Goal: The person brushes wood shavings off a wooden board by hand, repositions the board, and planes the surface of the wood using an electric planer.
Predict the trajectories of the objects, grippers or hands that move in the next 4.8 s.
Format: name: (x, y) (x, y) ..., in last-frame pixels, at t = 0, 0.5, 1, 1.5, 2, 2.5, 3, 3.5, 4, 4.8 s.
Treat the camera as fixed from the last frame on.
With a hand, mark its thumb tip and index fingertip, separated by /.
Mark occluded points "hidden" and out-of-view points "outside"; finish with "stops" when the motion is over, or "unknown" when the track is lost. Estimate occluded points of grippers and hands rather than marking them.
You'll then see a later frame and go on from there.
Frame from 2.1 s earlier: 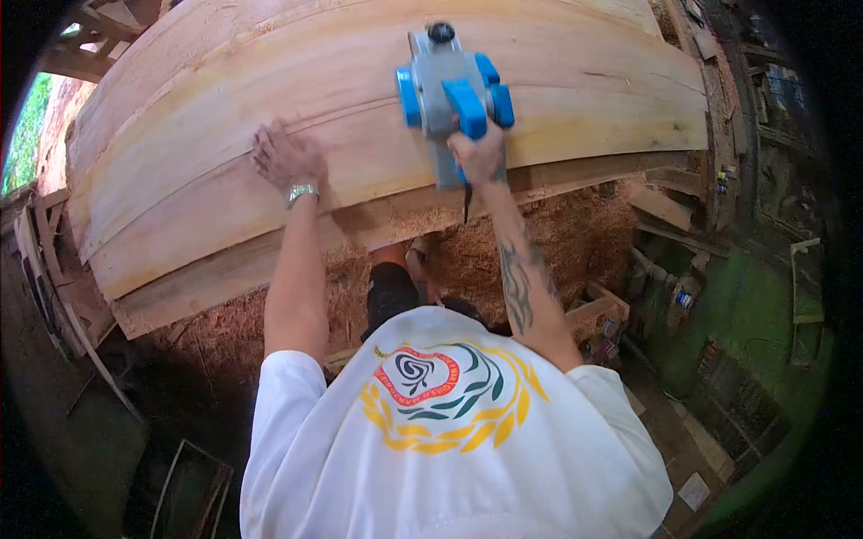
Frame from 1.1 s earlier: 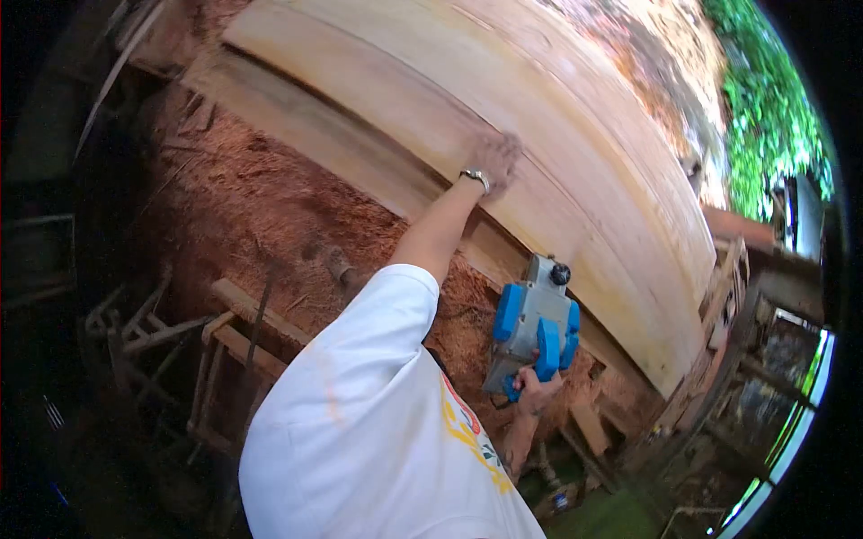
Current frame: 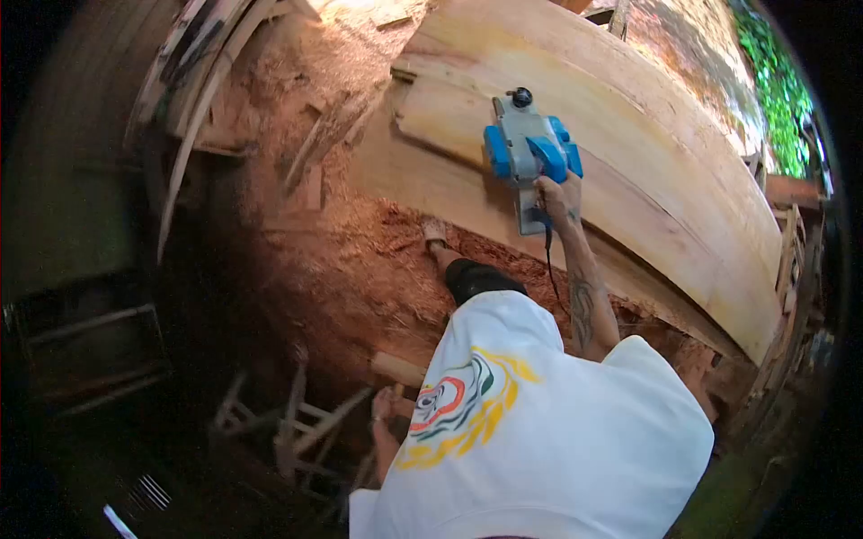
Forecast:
blue and grey electric planer: (529, 148) (475, 81) (487, 59) (394, 160) (404, 132) (430, 76) (424, 99) (429, 138) (473, 54) (448, 147)
left hand: (390, 388)/(390, 384) (278, 289)/(281, 288) (331, 78)/(336, 79) (453, 44)/(447, 25) (452, 39)/(445, 21) (429, 26)/(432, 24) (429, 26)/(430, 25) (434, 27)/(428, 29) stops
right hand: (539, 180)/(541, 180) (468, 106)/(477, 103) (472, 83)/(485, 79) (350, 181)/(369, 181) (357, 147)/(368, 159) (393, 81)/(402, 94) (390, 111)/(407, 120) (389, 155)/(399, 165) (448, 59)/(459, 68) (411, 164)/(420, 175)

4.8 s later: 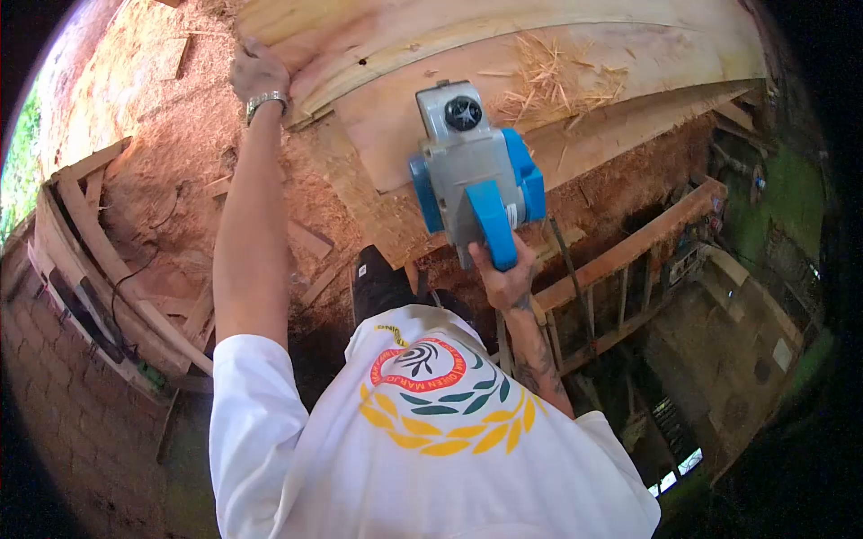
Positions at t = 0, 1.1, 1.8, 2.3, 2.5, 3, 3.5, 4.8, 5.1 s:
blue and grey electric planer: (475, 178) (508, 205) (447, 15) (451, 194) (440, 193) outside outside outside (632, 4)
right hand: (472, 246)/(484, 240) (505, 264)/(512, 263) (455, 21)/(466, 42) (449, 259)/(459, 257) (435, 271)/(448, 255) (347, 15)/(363, 21) outside unknown

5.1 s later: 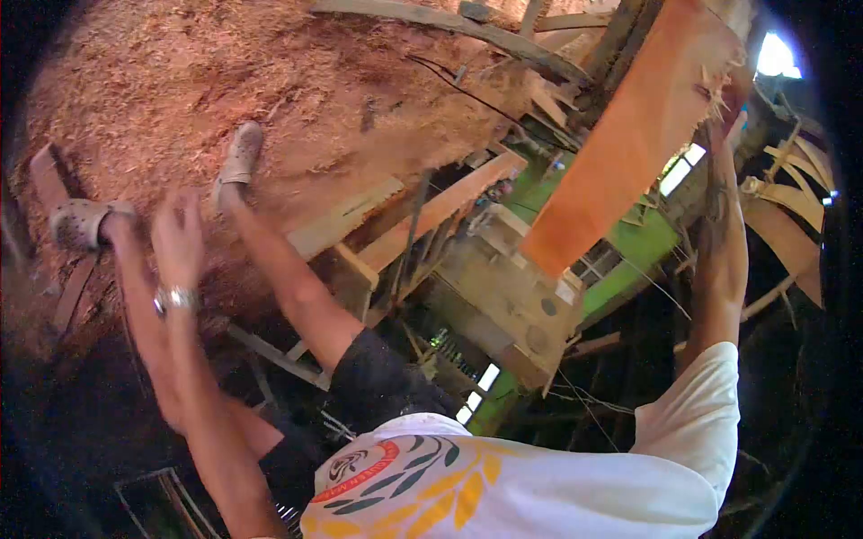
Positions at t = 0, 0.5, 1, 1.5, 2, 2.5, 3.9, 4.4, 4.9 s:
blue and grey electric planer: (735, 119) (737, 129) (738, 123) (697, 78) (740, 93) (745, 137) (668, 155) (700, 168) (757, 205)
left hand: (194, 188)/(190, 189) (227, 172)/(221, 175) (242, 175)/(234, 176) (370, 288)/(364, 246) (692, 155)/(710, 125) (706, 128)/(712, 104) unknown
right hand: (736, 92)/(724, 86) (736, 96)/(723, 92) (732, 98)/(718, 94) (721, 105)/(705, 103) (743, 122)/(722, 100) (748, 150)/(734, 138) (668, 183)/(667, 170) (694, 193)/(695, 182) (735, 237)/(738, 212)

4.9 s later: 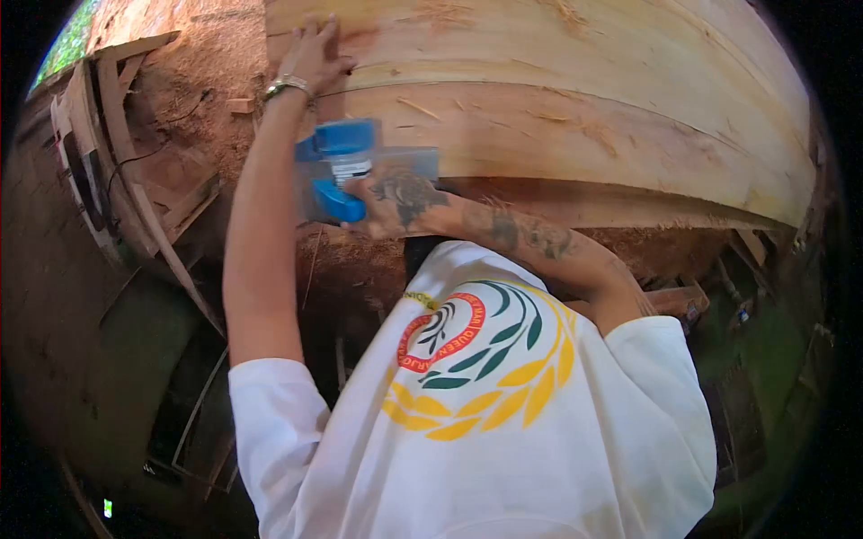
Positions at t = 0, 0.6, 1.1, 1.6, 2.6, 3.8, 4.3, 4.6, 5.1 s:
blue and grey electric planer: (340, 175) (614, 192) (499, 175) (368, 171) (603, 185) (381, 173) (599, 190) (549, 187) (432, 177)
right hand: (363, 222)/(362, 194) (665, 234)/(654, 212) (550, 221)/(545, 207) (408, 218)/(401, 199) (658, 228)/(647, 210) (412, 224)/(409, 201) (651, 232)/(647, 219) (603, 232)/(599, 221) (481, 229)/(474, 214)

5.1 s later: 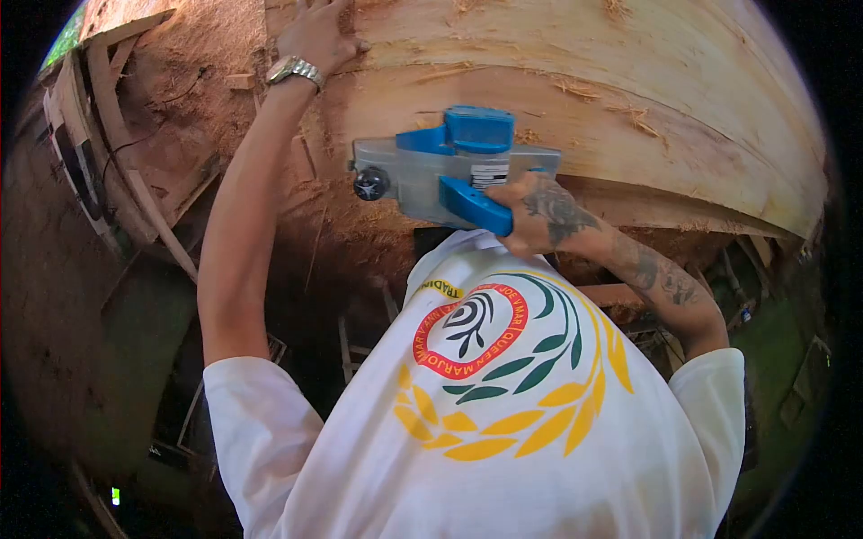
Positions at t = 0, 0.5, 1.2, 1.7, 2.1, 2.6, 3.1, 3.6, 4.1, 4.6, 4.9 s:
blue and grey electric planer: (452, 171) (368, 165) (664, 185) (582, 150) (371, 139) (587, 164) (594, 157) (374, 143) (493, 161) (661, 182) (586, 169)
right hand: (504, 232)/(497, 215) (402, 229)/(395, 202) (699, 237)/(698, 220) (635, 207)/(629, 190) (413, 204)/(406, 176) (631, 224)/(627, 199) (650, 211)/(644, 195) (410, 195)/(411, 176) (541, 227)/(544, 200) (707, 233)/(701, 215) (638, 225)/(635, 209)

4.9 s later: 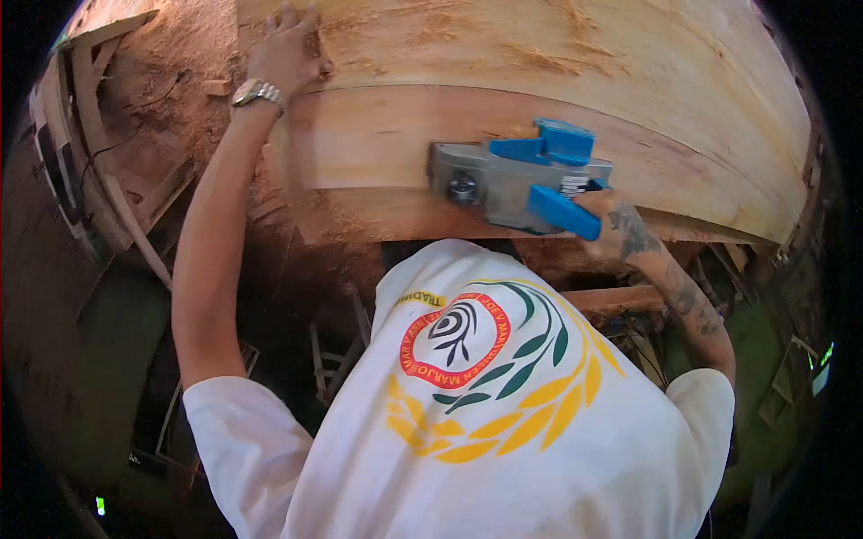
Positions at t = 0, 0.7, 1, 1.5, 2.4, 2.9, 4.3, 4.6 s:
blue and grey electric planer: (529, 182) (380, 191) (653, 214) (686, 222) (545, 199) (409, 194) (530, 181) (439, 186)
left hand: (318, 62)/(315, 6) (309, 62)/(308, 7) (304, 60)/(310, 6) (250, 73)/(257, 19) (321, 65)/(323, 7) (341, 64)/outside (380, 65)/outside (386, 44)/outside
right hand: (580, 234)/(578, 219) (429, 242)/(420, 221) (683, 258)/(680, 235) (718, 258)/(714, 242) (586, 253)/(588, 242) (446, 259)/(454, 241) (568, 242)/(564, 220) (482, 241)/(479, 220)

